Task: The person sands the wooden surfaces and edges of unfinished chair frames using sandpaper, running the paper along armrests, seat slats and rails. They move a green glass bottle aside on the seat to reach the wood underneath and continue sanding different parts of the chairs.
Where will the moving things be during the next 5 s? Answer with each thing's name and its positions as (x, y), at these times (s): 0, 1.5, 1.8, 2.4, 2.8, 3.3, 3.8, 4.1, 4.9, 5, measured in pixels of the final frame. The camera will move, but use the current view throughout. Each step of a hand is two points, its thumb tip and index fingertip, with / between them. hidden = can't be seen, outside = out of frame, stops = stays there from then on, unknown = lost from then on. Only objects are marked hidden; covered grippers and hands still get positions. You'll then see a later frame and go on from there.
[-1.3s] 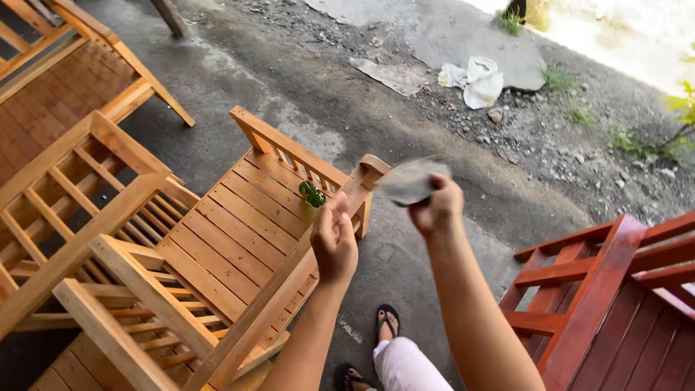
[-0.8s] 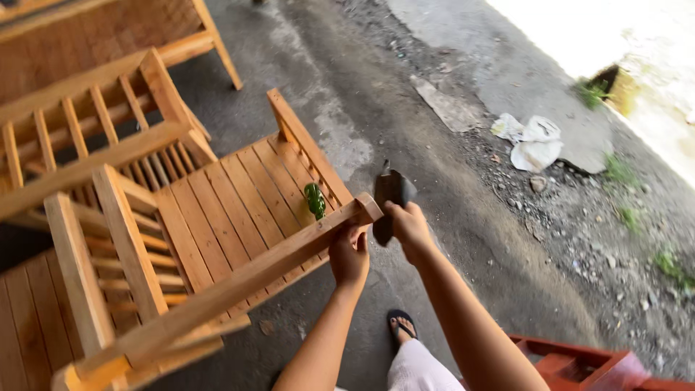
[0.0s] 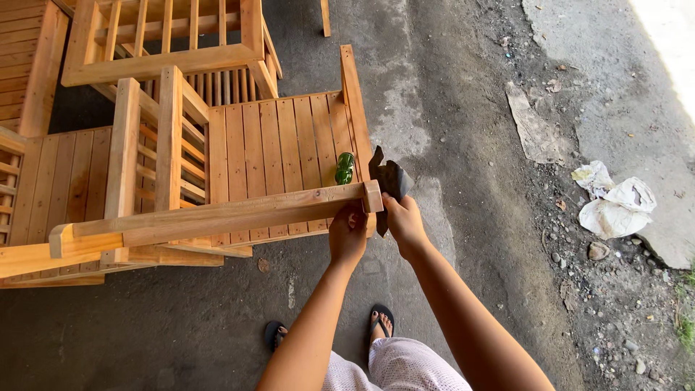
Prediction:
folded sandpaper sheet, dark grey with tan backing: (389, 185) (364, 231) (361, 209) (360, 202) (364, 209) (360, 213) (358, 207) (357, 200) (372, 210) (376, 215)
left hand: (366, 210)/(364, 207) (346, 200)/(336, 163) (348, 199)/(342, 162) (330, 192)/(330, 159) (328, 191)/(332, 160) (337, 202)/(319, 175) (339, 198)/(320, 174) (342, 196)/(323, 170) (343, 193)/(323, 181) (343, 193)/(324, 181)
right hand: (385, 193)/(379, 205) (361, 237)/(345, 235) (359, 222)/(348, 235) (360, 235)/(352, 254) (358, 214)/(340, 220) (351, 218)/(340, 229) (352, 216)/(341, 216) (354, 209)/(342, 213) (367, 230)/(361, 207) (369, 233)/(361, 211)

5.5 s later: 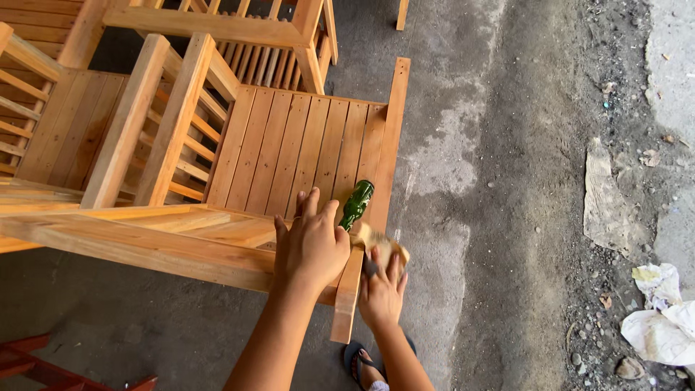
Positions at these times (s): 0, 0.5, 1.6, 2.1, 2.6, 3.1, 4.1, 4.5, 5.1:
folded sandpaper sheet, dark grey with tan backing: (381, 249) (380, 251) (385, 249) (375, 255) (365, 275) (370, 270) (372, 248) (377, 194) (377, 139)
left hand: (337, 230)/(331, 200) (331, 229)/(326, 199) (340, 220)/(327, 199) (338, 220)/(324, 198) (331, 228)/(317, 199) (332, 231)/(319, 195) (339, 247)/(329, 206) (346, 190)/(334, 158) (348, 172)/(333, 146)
right hand: (362, 277)/(367, 253) (361, 276)/(366, 256) (411, 271)/(396, 275) (366, 252)/(388, 226) (363, 257)/(393, 231) (363, 262)/(396, 234) (365, 249)/(393, 227) (376, 189)/(399, 176) (377, 141)/(391, 115)

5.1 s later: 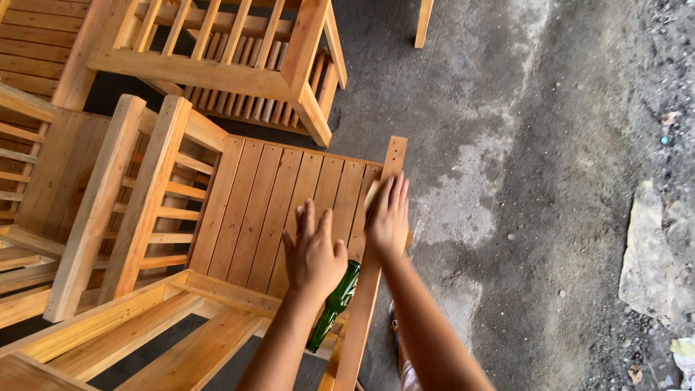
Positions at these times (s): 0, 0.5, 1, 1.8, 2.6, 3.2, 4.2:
folded sandpaper sheet, dark grey with tan backing: (376, 199) (385, 217) (387, 277) (405, 233) (399, 224) (437, 241) (403, 186)
left hand: (338, 241)/(324, 209) (338, 259)/(327, 240) (348, 261)/(339, 244) (378, 259)/(372, 243) (372, 241)/(364, 233) (376, 246)/(365, 241) (361, 252)/(357, 242)
right hand: (376, 201)/(394, 173) (374, 218)/(401, 199) (377, 286)/(409, 264) (399, 236)/(416, 220) (395, 228)/(413, 209) (437, 211)/(429, 199) (402, 182)/(427, 162)

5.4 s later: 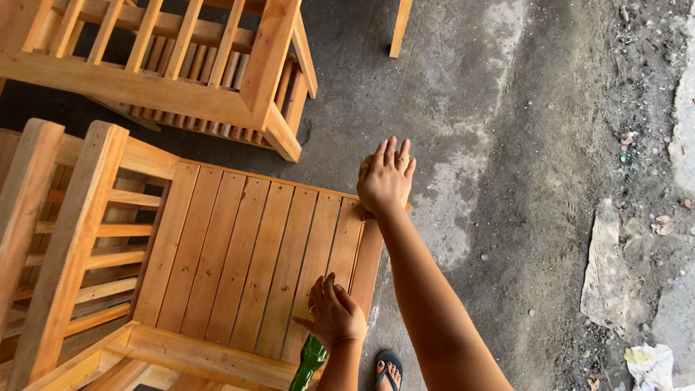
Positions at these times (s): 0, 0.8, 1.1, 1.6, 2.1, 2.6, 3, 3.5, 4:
folded sandpaper sheet, dark grey with tan backing: (375, 179) (374, 182) (374, 183) (377, 240) (370, 268) (369, 258) (375, 193) (368, 169) (376, 181)
right hand: (367, 166)/(386, 143) (353, 245)/(376, 210) (368, 180)/(400, 153) (395, 220)/(391, 200) (378, 253)/(380, 227) (363, 254)/(385, 234) (367, 199)/(386, 178) (365, 184)/(371, 163) (383, 192)/(382, 184)

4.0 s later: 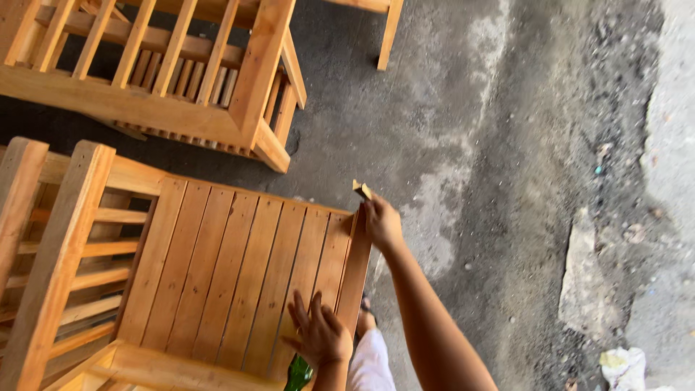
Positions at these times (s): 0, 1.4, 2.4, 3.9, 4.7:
folded sandpaper sheet, dark grey with tan backing: (363, 192) (383, 213) (388, 208) (368, 204) (362, 210)
left hand: (326, 306)/(318, 292) (349, 241)/(325, 234) (348, 242)/(327, 233) (347, 239)/(322, 228) (352, 239)/(321, 225)
right hand: (370, 204)/(370, 195) (373, 218)/(379, 215) (384, 207)/(370, 217) (366, 222)/(348, 195) (361, 212)/(367, 214)

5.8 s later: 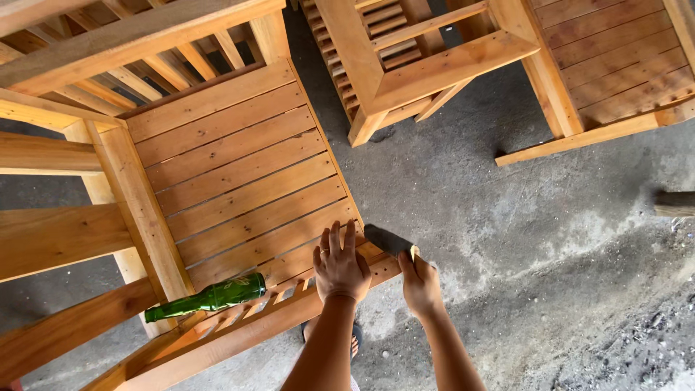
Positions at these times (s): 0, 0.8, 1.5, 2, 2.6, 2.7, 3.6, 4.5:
folded sandpaper sheet, dark grey with tan backing: (391, 242) (395, 255) (371, 221) (275, 273) (337, 243) (301, 246) (213, 294) (230, 269)
left hand: (357, 254)/(349, 219) (363, 259)/(354, 224) (321, 238)/(299, 212) (269, 318)/(229, 314) (260, 283)/(252, 281) (257, 300)/(260, 290) (263, 301)/(259, 278) (312, 282)/(295, 278)
right hand: (402, 249)/(399, 262) (403, 259)/(401, 260) (373, 253)/(365, 224) (302, 305)/(280, 290) (347, 283)/(323, 259) (306, 294)/(277, 264) (218, 296)/(191, 275) (236, 277)/(210, 263)

